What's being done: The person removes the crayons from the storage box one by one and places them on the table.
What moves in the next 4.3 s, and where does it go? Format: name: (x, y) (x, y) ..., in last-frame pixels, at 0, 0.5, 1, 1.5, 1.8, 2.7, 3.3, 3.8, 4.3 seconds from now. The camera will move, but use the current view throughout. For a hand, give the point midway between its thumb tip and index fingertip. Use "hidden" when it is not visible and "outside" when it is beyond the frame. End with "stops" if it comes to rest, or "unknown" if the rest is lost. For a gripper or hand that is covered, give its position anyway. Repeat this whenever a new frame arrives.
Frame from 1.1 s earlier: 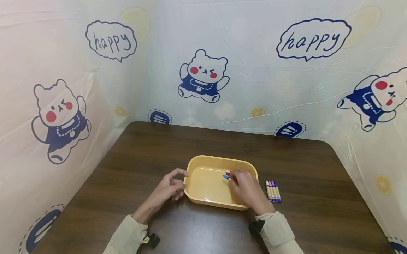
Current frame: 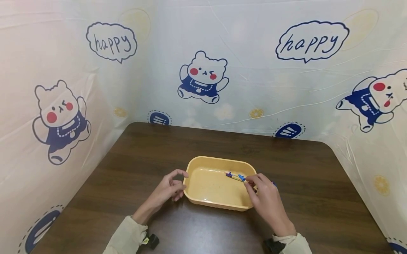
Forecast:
blue crayon: (244, 180) (273, 181) (282, 191) stops
purple crayon: (234, 177) (234, 177) (234, 177) (234, 177) (234, 177) (234, 177) (234, 177) (234, 177) (226, 175)
right hand: (240, 183) (268, 183) (278, 191) (275, 192) (275, 193) (270, 183) (244, 175) (231, 174) (228, 179)

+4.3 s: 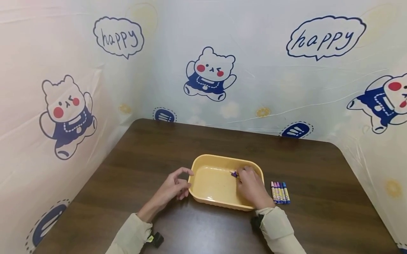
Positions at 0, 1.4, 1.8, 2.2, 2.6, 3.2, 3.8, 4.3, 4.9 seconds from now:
purple crayon: (236, 176) (233, 179) (234, 177) (239, 177) (244, 179) (253, 178) (287, 183) (293, 189) (289, 191)
right hand: (233, 179) (230, 180) (229, 179) (234, 179) (240, 181) (249, 181) (282, 182) (287, 189) (285, 193)

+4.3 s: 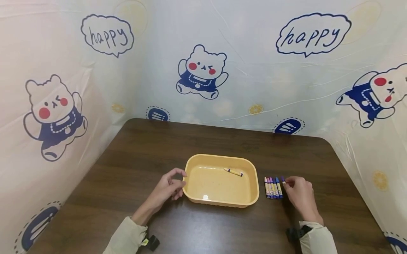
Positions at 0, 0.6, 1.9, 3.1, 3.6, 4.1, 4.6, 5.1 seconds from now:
cream crayon: (233, 172) (233, 172) (233, 172) (228, 175) (227, 176) (228, 172) (238, 169) (271, 172)
right hand: (280, 185) (278, 188) (227, 169) (226, 178) (225, 178) (226, 175) (237, 172) (268, 175)

